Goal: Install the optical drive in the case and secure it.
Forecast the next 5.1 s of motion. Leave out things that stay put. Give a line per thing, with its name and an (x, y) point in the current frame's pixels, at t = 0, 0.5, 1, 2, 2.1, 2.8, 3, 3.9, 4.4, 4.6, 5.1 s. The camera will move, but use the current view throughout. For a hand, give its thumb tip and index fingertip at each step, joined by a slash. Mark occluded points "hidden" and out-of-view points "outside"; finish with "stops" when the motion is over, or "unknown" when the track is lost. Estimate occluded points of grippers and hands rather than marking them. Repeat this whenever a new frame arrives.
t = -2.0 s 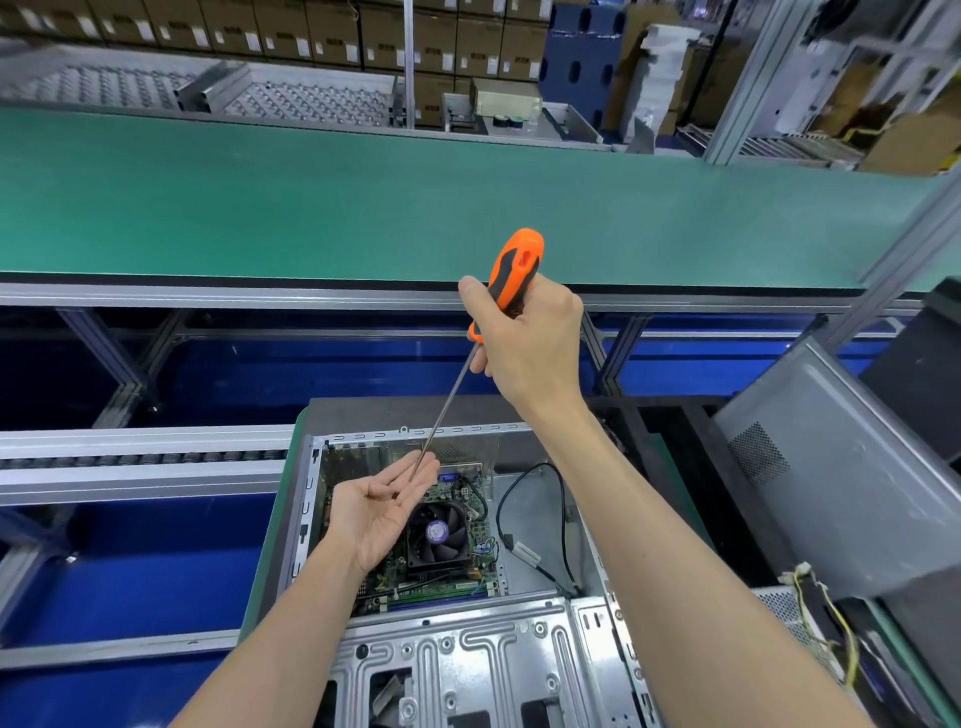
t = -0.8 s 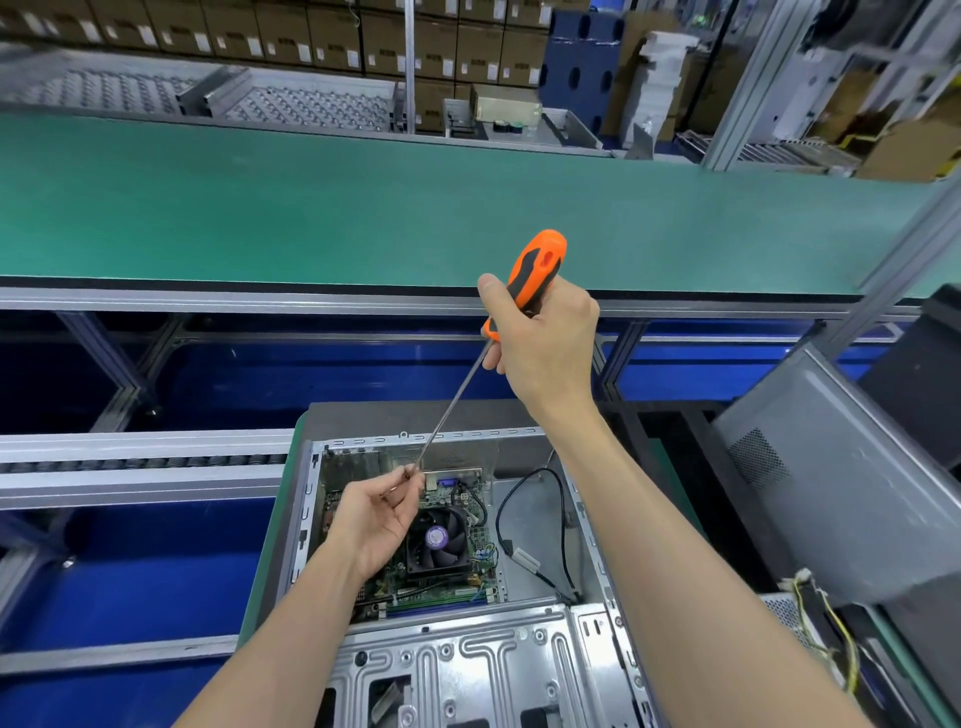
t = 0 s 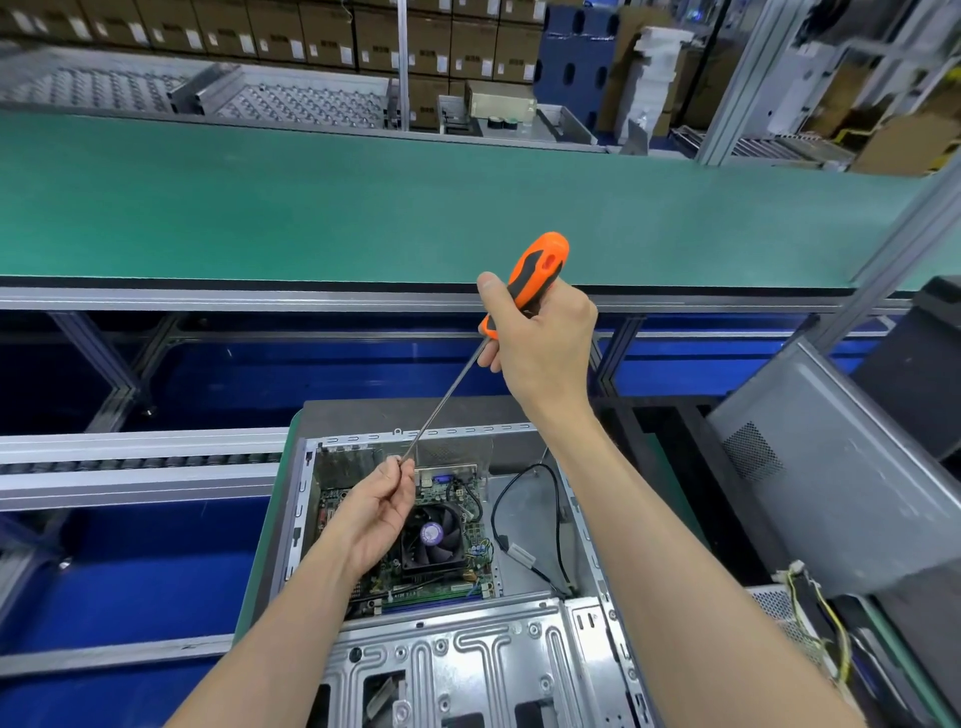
long screwdriver with orange and black handle: (491, 329) (508, 327) (492, 344) (517, 322) (530, 316) (509, 371) (511, 371) (490, 434) (497, 431) stops
left hand: (394, 460)/(404, 458) (376, 450)/(389, 438) (371, 454)/(381, 446) (384, 458)/(391, 451) (391, 461)/(399, 451) (435, 459)/(438, 482) (448, 459)/(448, 484) (480, 457)/(485, 476) stops
right hand: (491, 273)/(511, 326) (517, 274)/(523, 324) (472, 307)/(516, 294) (530, 281)/(547, 253) (544, 273)/(564, 245) (502, 374)/(507, 349) (504, 374)/(509, 349) (468, 371)/(475, 356) (494, 381)/(491, 367) (473, 367)/(490, 359) (493, 377)/(502, 365)

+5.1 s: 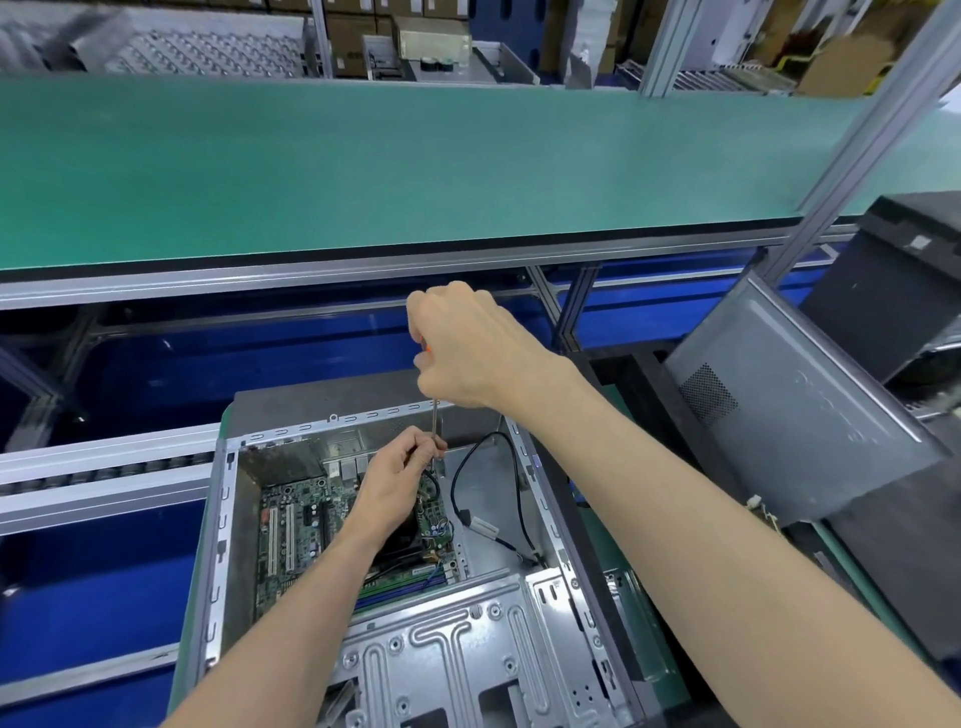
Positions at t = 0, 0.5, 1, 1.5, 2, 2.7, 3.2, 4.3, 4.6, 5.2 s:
long screwdriver with orange and black handle: (434, 410) (435, 403) (427, 412) (435, 414) (436, 404) (444, 399) (440, 400) (454, 390) (462, 377) (455, 377)
right hand: (421, 350)/(430, 335) (414, 338)/(433, 331) (409, 357)/(406, 343) (416, 339)/(436, 337) (432, 355)/(424, 334) (441, 352)/(434, 330) (420, 329)/(436, 320) (442, 331)/(466, 323) (447, 318)/(481, 324) (456, 327)/(463, 317)

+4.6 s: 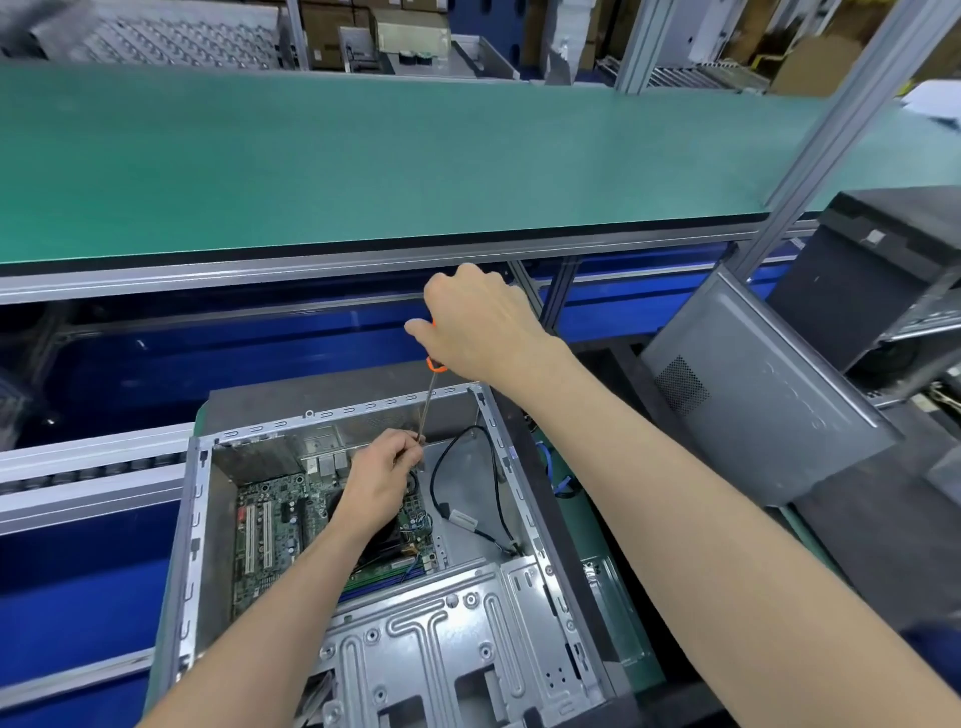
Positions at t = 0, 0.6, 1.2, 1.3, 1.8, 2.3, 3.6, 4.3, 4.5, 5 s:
left hand: (415, 446)/(419, 464) (414, 447)/(422, 465) (403, 441)/(416, 455) (387, 439)/(401, 450) (395, 438)/(405, 452) (389, 436)/(399, 447) (382, 434)/(390, 440) (383, 435)/(392, 440) (383, 435)/(393, 441) (380, 437)/(386, 437)
right hand: (420, 313)/(452, 318) (428, 321)/(436, 312) (438, 335)/(427, 312) (427, 326)/(432, 311) (414, 325)/(428, 304) (417, 316)/(435, 305) (435, 327)/(436, 318) (440, 338)/(429, 313) (424, 318)/(447, 306) (447, 316)/(440, 294)

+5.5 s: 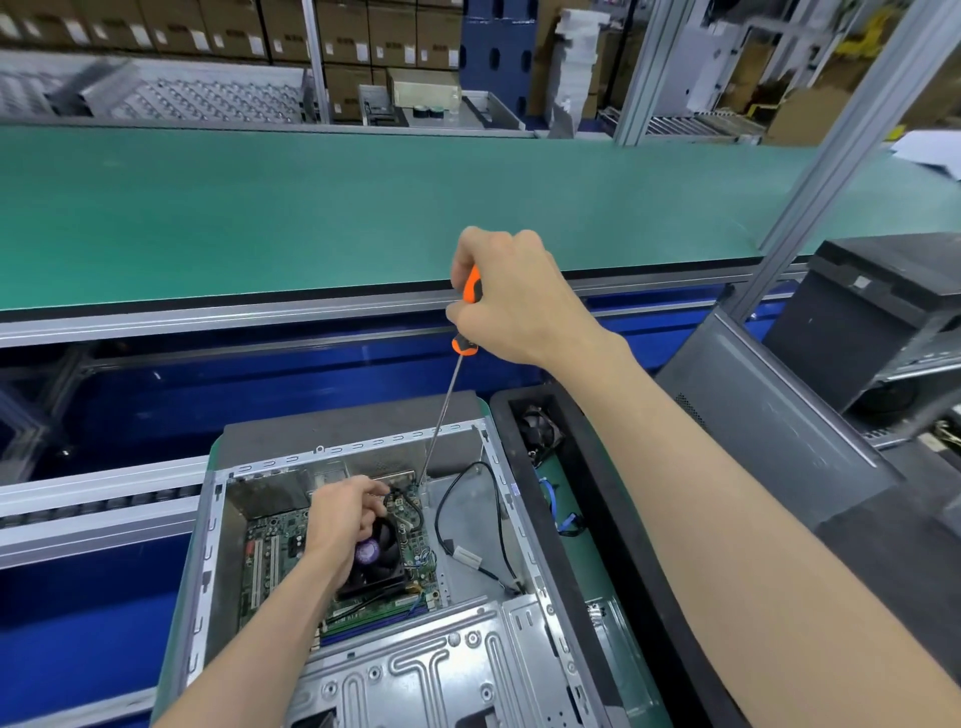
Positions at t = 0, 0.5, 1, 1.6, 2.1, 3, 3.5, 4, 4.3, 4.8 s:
long screwdriver with orange and black handle: (464, 345) (447, 333) (399, 254) (536, 489) (530, 556) (455, 543) (433, 518) (427, 531) (428, 506) (399, 319)
left hand: (371, 494)/(385, 495) (387, 478)/(399, 478) (343, 493)/(349, 497) (371, 486)/(369, 493) (367, 514)/(382, 512) (372, 519)/(365, 524) (369, 518)/(364, 518) (370, 510)/(360, 523) (370, 481)/(382, 491) (377, 481)/(390, 469)
right hand: (465, 308)/(463, 283) (442, 293)/(449, 266) (372, 225)/(371, 172) (433, 494)/(428, 481) (421, 543)/(422, 518) (436, 539)/(430, 533) (434, 530)/(421, 504) (436, 539)/(426, 522) (446, 514)/(439, 516) (380, 331)/(392, 322)

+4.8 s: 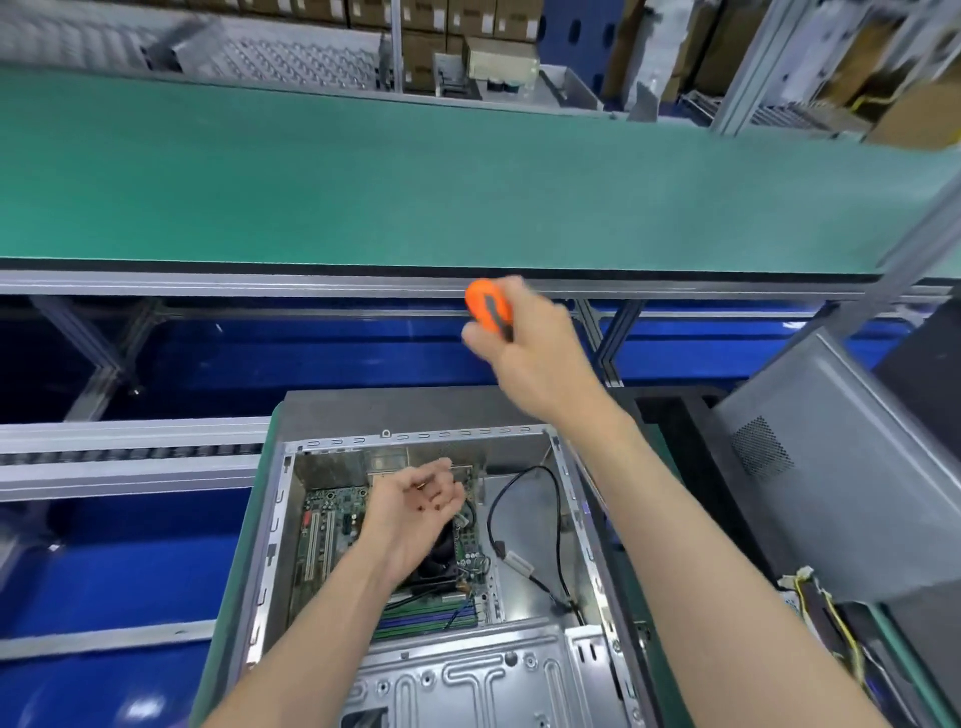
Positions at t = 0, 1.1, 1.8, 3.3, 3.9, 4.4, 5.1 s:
long screwdriver with orange and black handle: (493, 312) (585, 323) (604, 314) (547, 331) (564, 314) (528, 358) (516, 363)
left hand: (439, 474)/(452, 463) (439, 484)/(469, 467) (450, 482)/(459, 473) (390, 460)/(405, 453) (382, 453)/(407, 452) (443, 504)/(445, 500) (439, 517)/(443, 503)
right hand: (471, 323)/(485, 314) (604, 267)/(610, 260) (629, 255)/(637, 247) (555, 271)/(596, 243) (586, 252)/(620, 231) (504, 342)/(524, 315) (494, 354)/(508, 330)

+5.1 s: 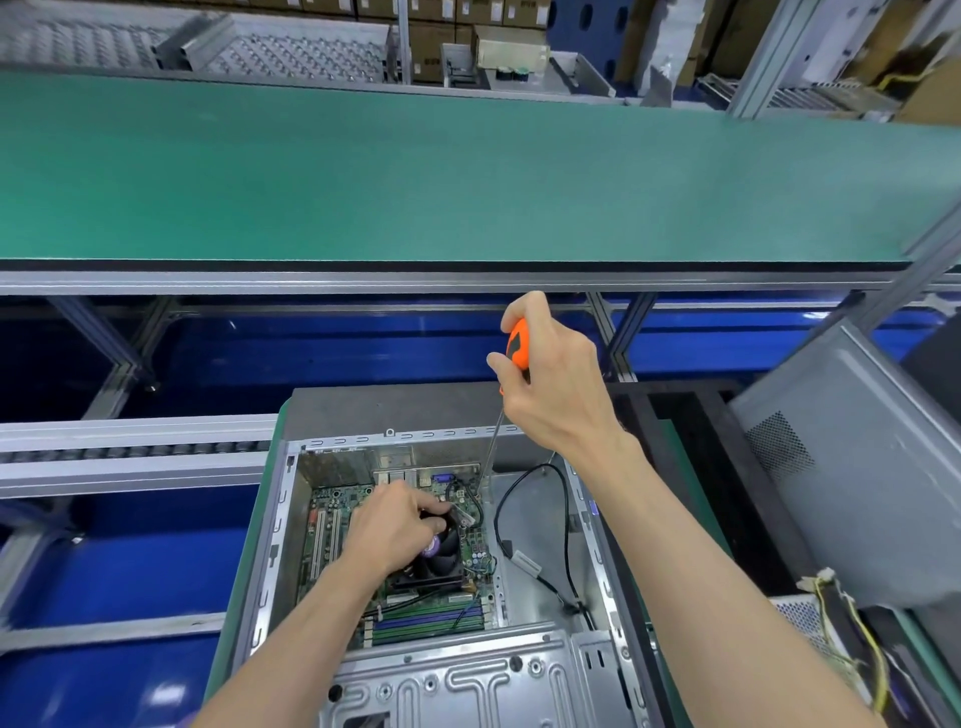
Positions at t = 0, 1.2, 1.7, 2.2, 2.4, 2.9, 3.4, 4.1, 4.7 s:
long screwdriver with orange and black handle: (518, 360) (482, 360) (482, 417) (473, 410) (477, 399) (485, 402) (482, 402) (488, 385) (488, 396)
left hand: (444, 516)/(448, 502) (442, 514)/(448, 502) (452, 488)/(449, 481) (473, 446)/(473, 461) (474, 449)/(472, 461) (481, 464)/(474, 479) (477, 467)/(466, 494) (478, 468)/(476, 477) (477, 469)/(477, 474)
right hand: (495, 351)/(510, 326) (484, 367)/(476, 343) (479, 365)/(477, 350) (458, 339)/(472, 337) (467, 346)/(476, 337) (476, 336)/(493, 334) (464, 341)/(476, 337) (474, 323)/(499, 324) (486, 343)/(490, 340)

